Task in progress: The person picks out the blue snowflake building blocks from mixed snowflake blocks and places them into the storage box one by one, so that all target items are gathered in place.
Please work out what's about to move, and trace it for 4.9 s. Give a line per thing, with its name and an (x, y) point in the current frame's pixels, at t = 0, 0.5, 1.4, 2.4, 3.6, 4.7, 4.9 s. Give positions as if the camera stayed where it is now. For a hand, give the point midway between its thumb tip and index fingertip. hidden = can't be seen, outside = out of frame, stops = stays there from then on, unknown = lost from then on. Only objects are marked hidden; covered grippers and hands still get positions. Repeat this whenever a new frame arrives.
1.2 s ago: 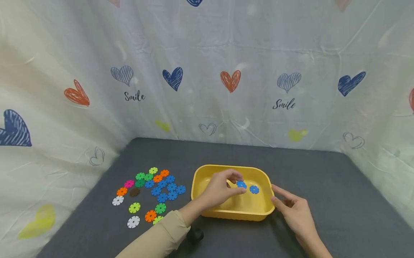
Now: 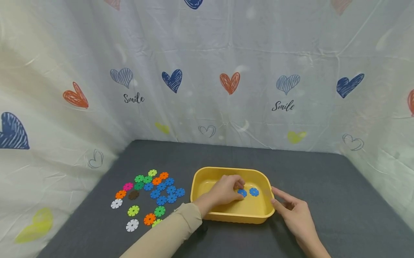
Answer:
left hand: (243, 192) (244, 190) (244, 189) (244, 189) (228, 188) (162, 187) (162, 190)

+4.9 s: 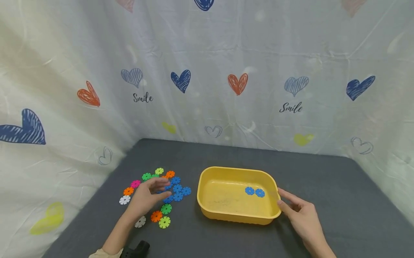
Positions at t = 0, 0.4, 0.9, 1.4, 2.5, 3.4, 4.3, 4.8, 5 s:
left hand: (168, 188) (167, 192) (167, 196) (167, 196) (169, 199) (170, 200) (170, 202) stops

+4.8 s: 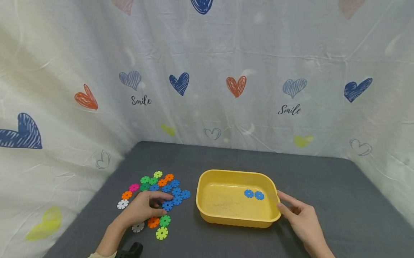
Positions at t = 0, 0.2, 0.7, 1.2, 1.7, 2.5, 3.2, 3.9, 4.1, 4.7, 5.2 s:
blue snowflake block: (168, 206) (167, 206) (167, 206) (167, 206) (167, 202) (169, 197) (171, 191) (179, 191) (182, 191) (210, 189) (228, 188)
left hand: (169, 206) (168, 207) (168, 207) (168, 207) (168, 203) (169, 198) (172, 191) (179, 191) (183, 191) (212, 190) (230, 189)

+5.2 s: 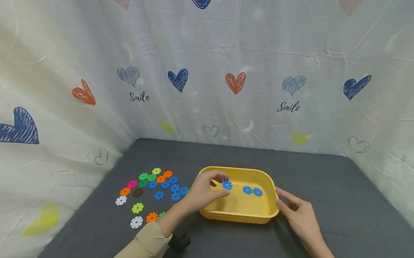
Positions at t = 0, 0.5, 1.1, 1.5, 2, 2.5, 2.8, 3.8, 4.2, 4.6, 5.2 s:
blue snowflake block: (227, 185) (234, 187) (239, 189) stops
left hand: (228, 186) (236, 188) (241, 191) (241, 191) (238, 191) (238, 189) (238, 189) (238, 189) (237, 189) (237, 189) (223, 174)

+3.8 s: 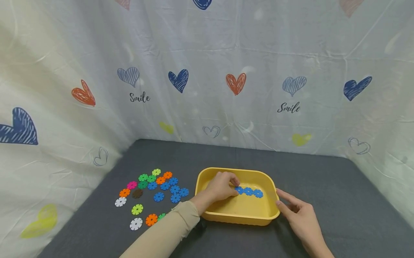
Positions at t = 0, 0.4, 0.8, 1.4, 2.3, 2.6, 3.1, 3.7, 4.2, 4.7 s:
left hand: (238, 190) (238, 191) (238, 190) (224, 175) (158, 195) stops

